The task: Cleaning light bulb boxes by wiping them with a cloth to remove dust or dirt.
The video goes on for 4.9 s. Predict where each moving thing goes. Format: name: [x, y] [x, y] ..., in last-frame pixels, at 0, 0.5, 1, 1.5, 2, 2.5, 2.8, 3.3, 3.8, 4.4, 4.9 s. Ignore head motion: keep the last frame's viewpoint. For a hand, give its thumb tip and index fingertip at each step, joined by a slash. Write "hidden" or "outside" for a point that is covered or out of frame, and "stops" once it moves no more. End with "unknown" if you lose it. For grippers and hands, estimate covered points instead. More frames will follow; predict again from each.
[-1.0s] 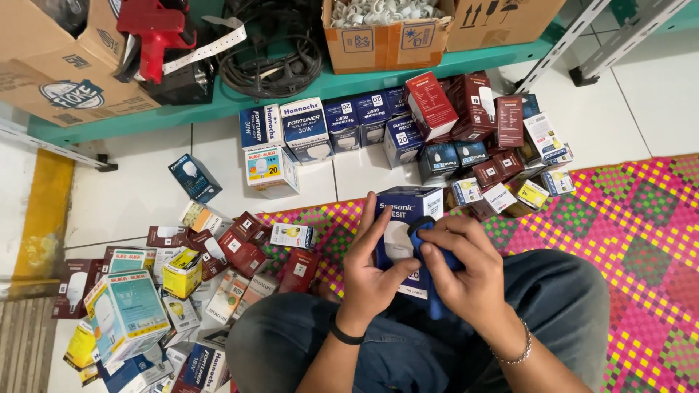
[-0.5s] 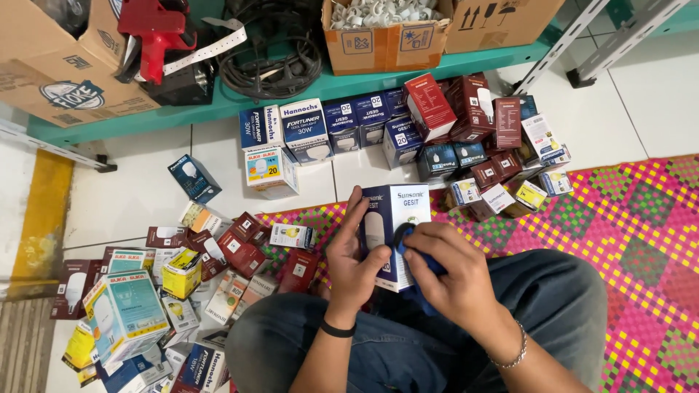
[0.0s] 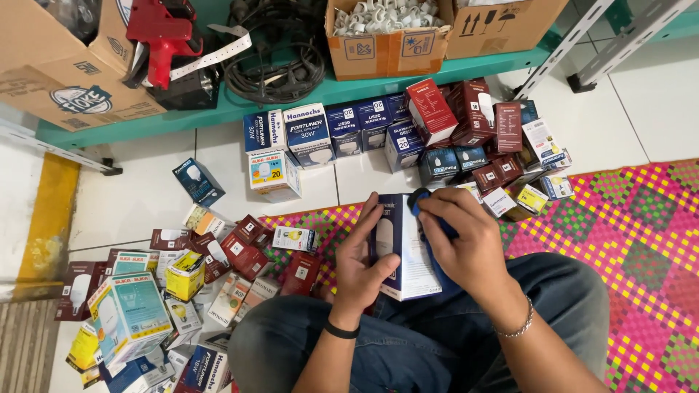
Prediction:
blue and white Sunsonic light bulb box: [406, 246] [396, 231] [404, 249] [400, 235] [400, 243] [403, 249] [394, 238] [397, 242] [384, 235] [396, 240] [398, 238]
blue cloth: [430, 227] [392, 274] [421, 212] [390, 271] [421, 223] [421, 219] [408, 236] [425, 227] [402, 264] [433, 266] [409, 258]
left hand: [402, 258]/[381, 206] [380, 244]/[361, 201] [396, 265]/[381, 208] [380, 247]/[372, 203] [392, 251]/[382, 214] [410, 274]/[388, 217] [392, 262]/[369, 215] [381, 264]/[371, 218] [363, 254]/[358, 207] [370, 250]/[367, 210] [380, 248]/[366, 196]
right hand: [425, 209]/[420, 205] [395, 282]/[387, 278] [414, 210]/[410, 203] [394, 288]/[388, 276] [412, 221]/[407, 209] [412, 217]/[406, 207] [398, 237]/[393, 229] [416, 232]/[416, 219] [397, 275]/[393, 263] [423, 223]/[426, 217] [404, 272]/[402, 254]

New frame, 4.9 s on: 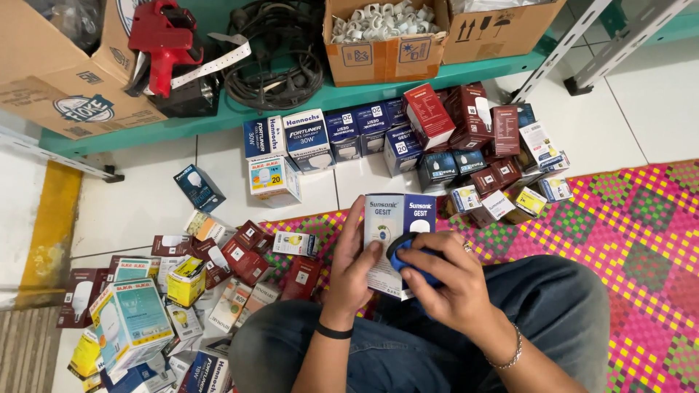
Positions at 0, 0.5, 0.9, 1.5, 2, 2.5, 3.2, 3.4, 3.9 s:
blue and white Sunsonic light bulb box: [398, 240] [395, 250] [392, 241] [389, 246] [393, 246] [395, 229] [398, 234] [403, 222] [398, 232]
blue cloth: [408, 260] [419, 252] [394, 287] [426, 265] [437, 254] [440, 248] [426, 231] [391, 243] [425, 224]
left hand: [380, 250]/[366, 199] [378, 255]/[367, 205] [371, 248]/[357, 200] [371, 253]/[344, 200] [387, 259]/[362, 209] [399, 256]/[361, 198] [406, 262]/[387, 213] [401, 256]/[390, 213] [409, 252]/[394, 216]
right hand: [404, 273]/[401, 256] [409, 240]/[409, 229] [391, 299]/[389, 291] [409, 242]/[408, 237] [424, 233]/[423, 227] [420, 231]/[417, 225] [421, 236]/[421, 221] [396, 256]/[392, 245] [416, 217]/[415, 211]

